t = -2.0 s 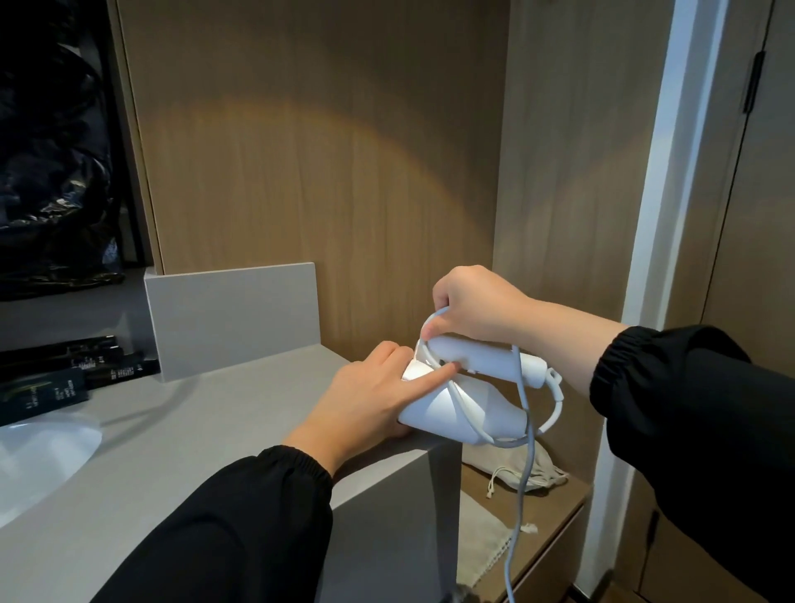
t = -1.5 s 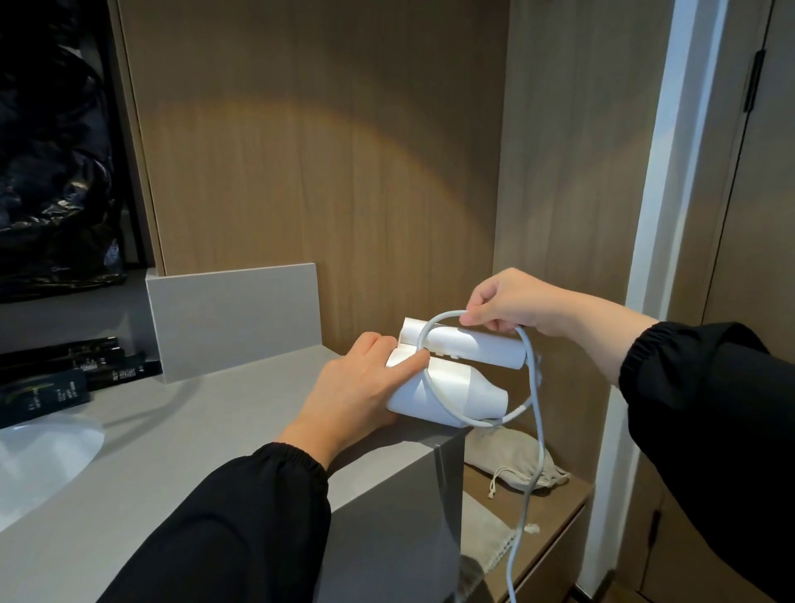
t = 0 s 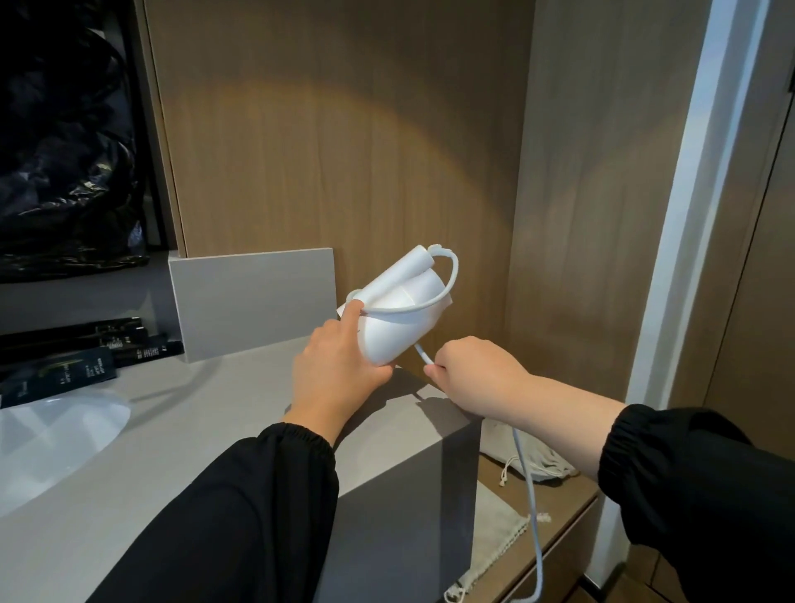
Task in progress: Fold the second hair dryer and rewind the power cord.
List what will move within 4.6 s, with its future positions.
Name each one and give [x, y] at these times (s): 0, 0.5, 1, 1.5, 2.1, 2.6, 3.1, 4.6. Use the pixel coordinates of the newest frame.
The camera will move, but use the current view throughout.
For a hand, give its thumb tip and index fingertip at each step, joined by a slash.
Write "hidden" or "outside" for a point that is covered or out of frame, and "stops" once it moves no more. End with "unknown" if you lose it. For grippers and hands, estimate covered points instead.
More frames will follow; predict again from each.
white folding hair dryer with cord: [395, 308] [366, 301] [374, 312] [448, 353] [477, 373] [474, 375] [458, 363] [413, 317]
left hand: [390, 359]/[360, 302] [364, 350]/[330, 301] [361, 364]/[348, 301] [402, 386]/[420, 328] [432, 397]/[461, 341] [429, 407]/[448, 351] [430, 412]/[437, 342] [400, 370]/[378, 299]
right hand: [422, 366]/[434, 378] [428, 398]/[406, 392] [444, 333]/[420, 342] [460, 284]/[494, 294] [445, 312]/[487, 308] [476, 315]/[497, 330] [533, 313]/[526, 327] [451, 373]/[437, 346]

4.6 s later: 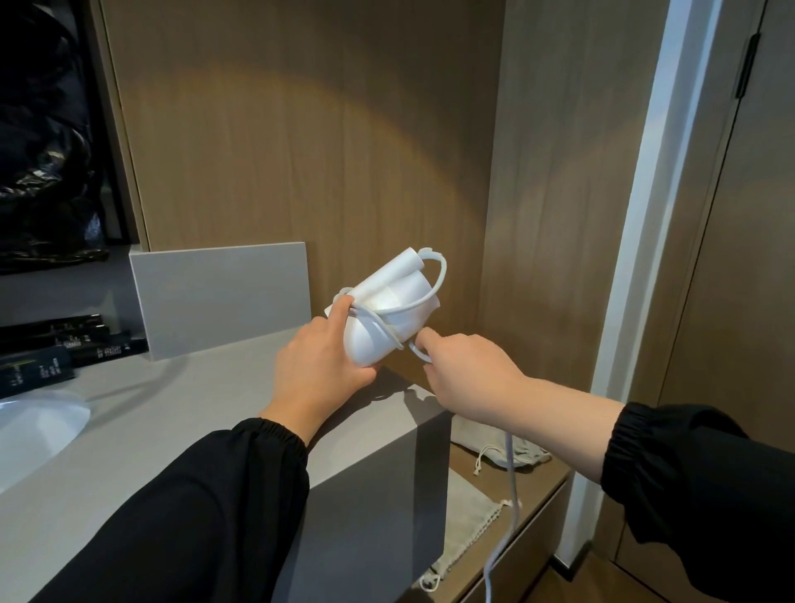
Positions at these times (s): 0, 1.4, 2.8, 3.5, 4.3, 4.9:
white folding hair dryer with cord: [385, 311] [368, 308] [439, 363] [455, 374] [454, 368] [448, 367]
left hand: [373, 363]/[349, 293] [362, 348]/[335, 292] [412, 396]/[416, 329] [416, 404]/[443, 339] [414, 396]/[436, 335] [410, 412]/[430, 341]
right hand: [422, 365]/[408, 338] [397, 384]/[388, 389] [443, 316]/[461, 325] [434, 322]/[458, 314] [437, 312]/[463, 330] [470, 312]/[482, 334]

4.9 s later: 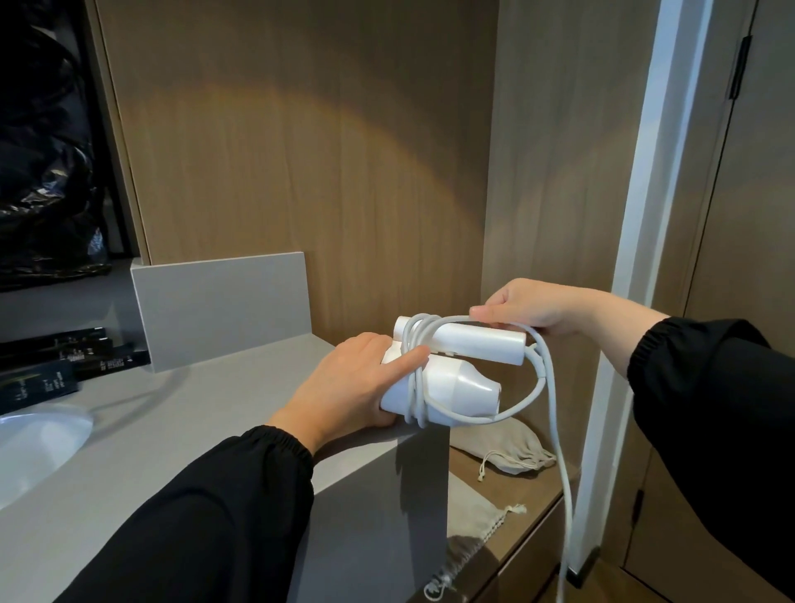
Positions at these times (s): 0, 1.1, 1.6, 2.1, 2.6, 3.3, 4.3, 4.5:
white folding hair dryer with cord: [445, 374] [408, 329] [390, 323] [375, 325] [382, 333] [398, 352] [440, 373] [440, 373]
left hand: [408, 420]/[426, 349] [393, 379]/[380, 301] [383, 373]/[356, 301] [357, 368]/[350, 300] [367, 373]/[364, 303] [360, 394]/[381, 322] [402, 409]/[427, 335] [402, 403]/[432, 339]
right hand: [465, 319]/[478, 341] [446, 353]/[457, 377] [428, 397]/[411, 377] [422, 366]/[420, 376] [407, 373]/[415, 388] [404, 323]/[439, 324] [426, 331]/[443, 329] [425, 331]/[436, 331]

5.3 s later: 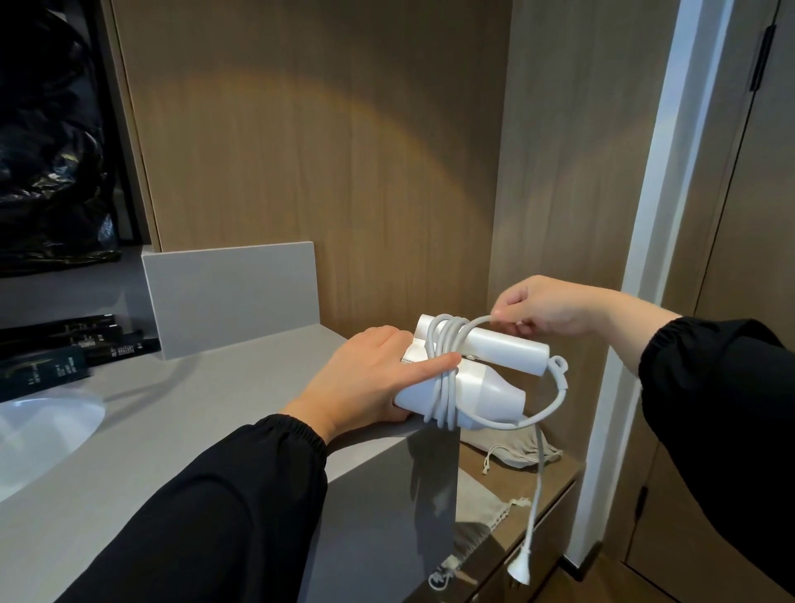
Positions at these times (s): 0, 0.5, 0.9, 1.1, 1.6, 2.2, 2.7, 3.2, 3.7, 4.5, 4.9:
white folding hair dryer with cord: [462, 377] [459, 369] [448, 339] [450, 329] [451, 317] [427, 318] [408, 301] [413, 313] [401, 304] [417, 323] [420, 321]
left hand: [420, 402]/[455, 348] [420, 411]/[446, 336] [422, 390]/[422, 312] [432, 377]/[425, 300] [440, 362]/[421, 285] [414, 362]/[401, 291] [402, 346]/[365, 275] [402, 357]/[384, 285] [400, 351]/[368, 280] [403, 361]/[417, 289] [396, 373]/[415, 295]
right hand: [489, 318]/[497, 336] [507, 317]/[503, 331] [486, 320]/[513, 346] [497, 343]/[505, 358] [483, 357]/[473, 360] [463, 362]/[467, 372] [451, 357]/[418, 327] [462, 368]/[421, 338] [444, 362]/[441, 370] [461, 342]/[452, 325] [493, 340]/[479, 332]

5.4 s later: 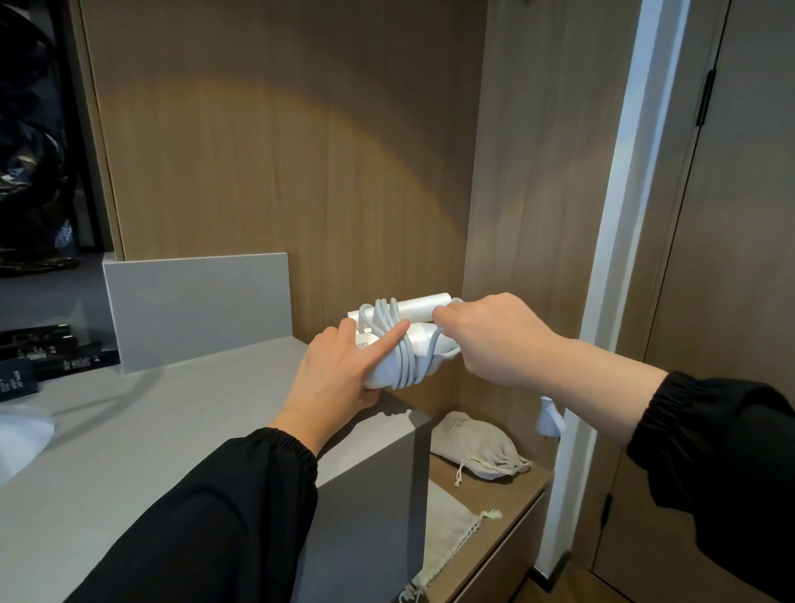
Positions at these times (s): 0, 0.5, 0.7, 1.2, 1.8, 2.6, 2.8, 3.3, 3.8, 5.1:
white folding hair dryer with cord: [402, 343] [407, 352] [407, 352] [433, 364] [438, 366] [424, 366] [427, 369] [429, 367] [421, 363] [405, 339]
left hand: [367, 393]/[395, 320] [381, 395]/[399, 326] [376, 394]/[392, 324] [400, 394]/[419, 330] [407, 398]/[428, 332] [392, 397]/[416, 347] [399, 404]/[412, 352] [394, 401]/[414, 349] [387, 405]/[399, 351] [385, 392]/[382, 332]
right hand: [456, 331]/[441, 325] [430, 317]/[445, 342] [442, 316]/[450, 345] [436, 303]/[433, 313] [433, 316]/[468, 337] [426, 317]/[469, 340] [428, 317]/[468, 339] [474, 316]/[481, 337] [453, 295]/[464, 315] [473, 358]/[448, 336]

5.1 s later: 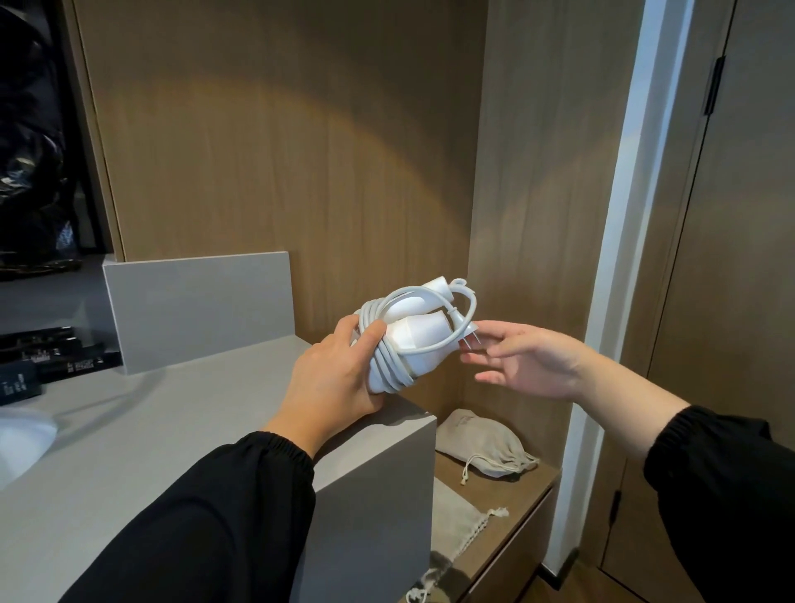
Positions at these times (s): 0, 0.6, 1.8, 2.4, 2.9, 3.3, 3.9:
white folding hair dryer with cord: [407, 337] [420, 345] [395, 326] [417, 350] [421, 353] [440, 354] [556, 355]
left hand: [388, 392]/[385, 330] [401, 401]/[398, 335] [389, 381]/[372, 313] [386, 396]/[397, 338] [386, 398]/[403, 337] [404, 401]/[416, 324] [509, 359]/[474, 310]
right hand: [477, 356]/[451, 334] [470, 343]/[462, 328] [429, 349]/[420, 351] [438, 318]/[431, 361] [434, 342]/[439, 357] [452, 342]/[448, 359] [587, 343]/[582, 369]

